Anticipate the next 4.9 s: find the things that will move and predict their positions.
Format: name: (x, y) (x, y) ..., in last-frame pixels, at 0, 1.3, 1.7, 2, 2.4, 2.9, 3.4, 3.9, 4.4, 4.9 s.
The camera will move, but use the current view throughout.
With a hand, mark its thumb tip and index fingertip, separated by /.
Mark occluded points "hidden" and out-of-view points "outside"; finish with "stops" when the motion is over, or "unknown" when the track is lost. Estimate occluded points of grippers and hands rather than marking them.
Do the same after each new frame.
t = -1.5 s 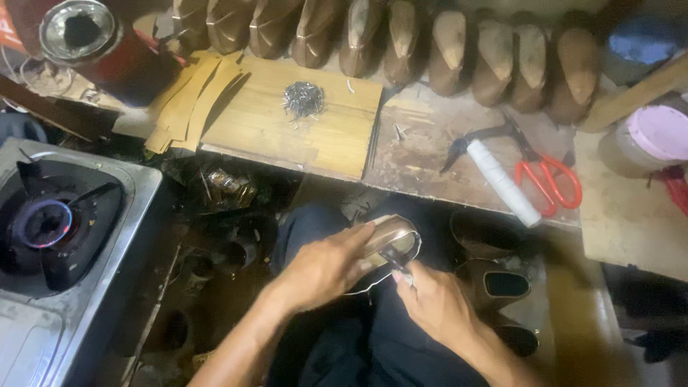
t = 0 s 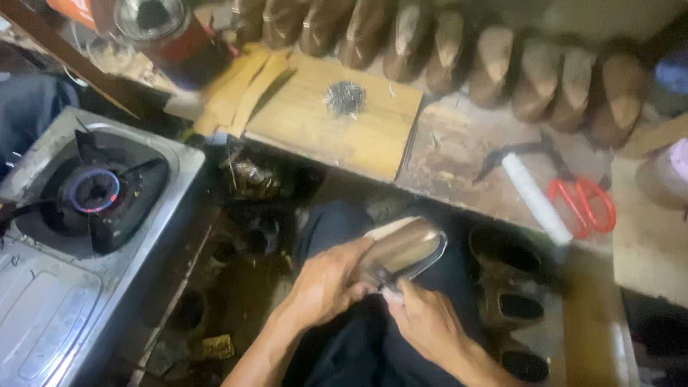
bronze shoe on a last: (392, 255) (371, 259) (394, 268) (392, 235) (390, 255) (394, 259) (395, 256) (398, 258) (398, 257) (407, 259)
white-handled pincers: (389, 288) (417, 287) (459, 278) (451, 291) (390, 314) (393, 310) (385, 307) (400, 307) (418, 291) (402, 307)
left hand: (365, 291)/(367, 239) (497, 381)/(551, 356) (434, 253)/(428, 216) (374, 249)/(363, 193) (346, 292)/(358, 251) (350, 295)/(365, 257) (364, 285)/(372, 246) (369, 284)/(383, 252) (372, 284)/(386, 248) (388, 279)/(405, 242)
right hand: (391, 305)/(405, 303) (408, 300)/(416, 287) (443, 284)/(446, 262) (437, 301)/(433, 275) (390, 326)/(386, 311) (393, 327)/(395, 299) (387, 323)/(391, 301) (401, 325)/(393, 304) (429, 318)/(423, 281) (405, 319)/(392, 301)

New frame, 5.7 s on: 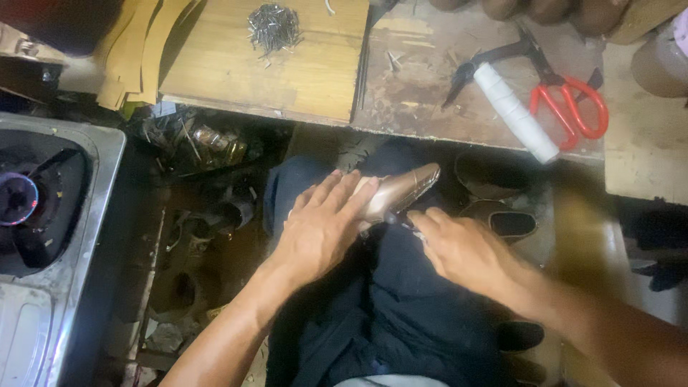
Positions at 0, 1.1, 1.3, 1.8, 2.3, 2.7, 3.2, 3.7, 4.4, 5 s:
bronze shoe on a last: (383, 198) (387, 194) (388, 193) (359, 194) (356, 187) (356, 191) (357, 198) (356, 214) (359, 214) (371, 200)
white-handled pincers: (411, 227) (432, 225) (446, 224) (410, 196) (402, 232) (374, 238) (458, 216) (461, 209) (454, 226) (426, 128)
left hand: (361, 224)/(372, 178) (373, 208)/(381, 153) (374, 210)/(382, 154) (306, 221)/(303, 184) (298, 217)/(304, 189) (297, 222)/(304, 190) (314, 253)/(320, 214) (291, 233)/(296, 205) (297, 237)/(303, 208) (306, 218)/(315, 196)
right hand: (430, 247)/(418, 221) (414, 223)/(419, 219) (427, 222)/(422, 217) (406, 209)/(413, 212) (400, 247)/(403, 230) (377, 245)/(383, 242) (456, 225)/(448, 207) (464, 225)/(450, 193) (462, 239)/(445, 207) (434, 132)/(431, 120)

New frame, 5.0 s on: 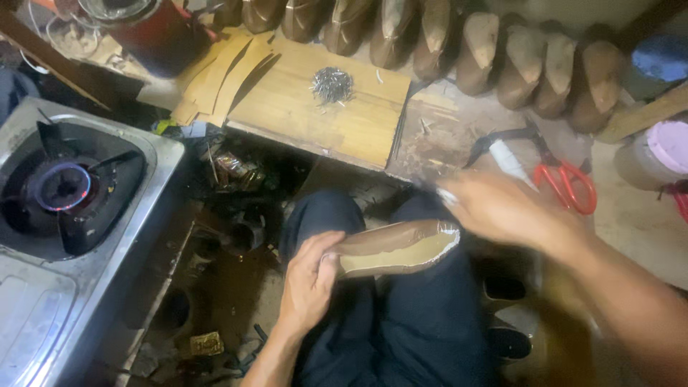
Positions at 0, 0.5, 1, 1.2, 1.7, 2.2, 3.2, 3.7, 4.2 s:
bronze shoe on a last: (390, 248) (383, 256) (373, 317) (429, 340) (407, 310) (68, 204) (41, 283) (388, 324) (397, 322)
white-handled pincers: (443, 193) (399, 138) (453, 271) (458, 271) (444, 249) (425, 264) (407, 275) (439, 287) (433, 292)
left hand: (331, 256)/(340, 237) (336, 308)/(341, 254) (369, 308)/(366, 248) (403, 357)/(398, 272) (380, 369)/(370, 286) (115, 252)/(28, 213) (58, 292)/outside (390, 282)/(365, 228) (410, 286)/(398, 237)
right hand: (450, 197)/(447, 188) (408, 152)/(400, 127) (447, 285)/(437, 269) (450, 286)/(440, 273) (435, 268)/(428, 252) (413, 270)/(411, 254) (396, 277)/(402, 269) (433, 295)/(427, 287) (441, 309)/(427, 278)

